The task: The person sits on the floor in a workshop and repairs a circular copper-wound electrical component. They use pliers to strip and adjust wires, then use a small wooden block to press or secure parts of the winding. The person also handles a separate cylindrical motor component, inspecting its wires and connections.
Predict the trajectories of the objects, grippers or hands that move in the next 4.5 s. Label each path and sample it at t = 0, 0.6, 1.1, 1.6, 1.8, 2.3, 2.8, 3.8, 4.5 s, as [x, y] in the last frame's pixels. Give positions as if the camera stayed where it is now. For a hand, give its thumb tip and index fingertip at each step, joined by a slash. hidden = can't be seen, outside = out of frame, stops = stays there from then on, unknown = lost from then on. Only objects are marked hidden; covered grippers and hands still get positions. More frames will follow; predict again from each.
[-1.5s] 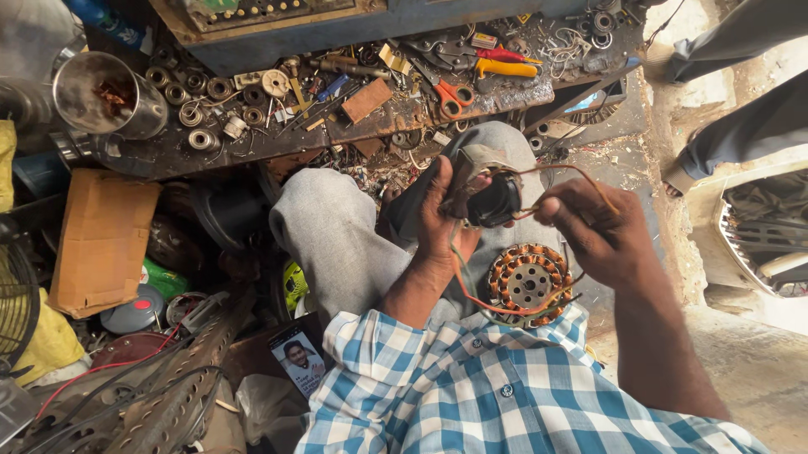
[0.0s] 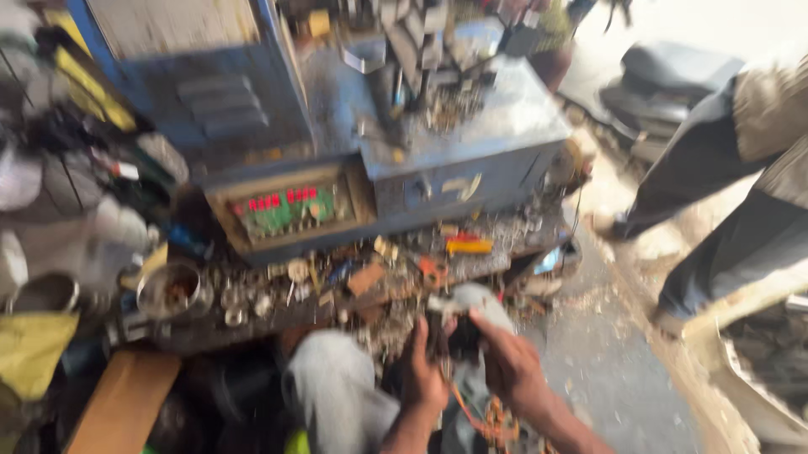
cylindrical motor stator with colored wires: [454, 332] [441, 333] [445, 338] [434, 333] [440, 338] [436, 329] [445, 337] [441, 349] [446, 331]
left hand: [416, 320]/[441, 311] [404, 327]/[437, 326] [402, 324]/[443, 321] [393, 323]/[424, 320] [402, 324]/[434, 325] [399, 321]/[431, 319] [415, 329]/[443, 326] [422, 324]/[456, 338] [413, 330]/[434, 315]
right hand: [485, 342]/[477, 313] [490, 344]/[482, 342] [483, 349]/[488, 355] [482, 355]/[483, 351] [485, 344]/[488, 343] [476, 344]/[477, 356] [467, 353]/[465, 320] [460, 377]/[455, 351] [474, 370]/[474, 313]

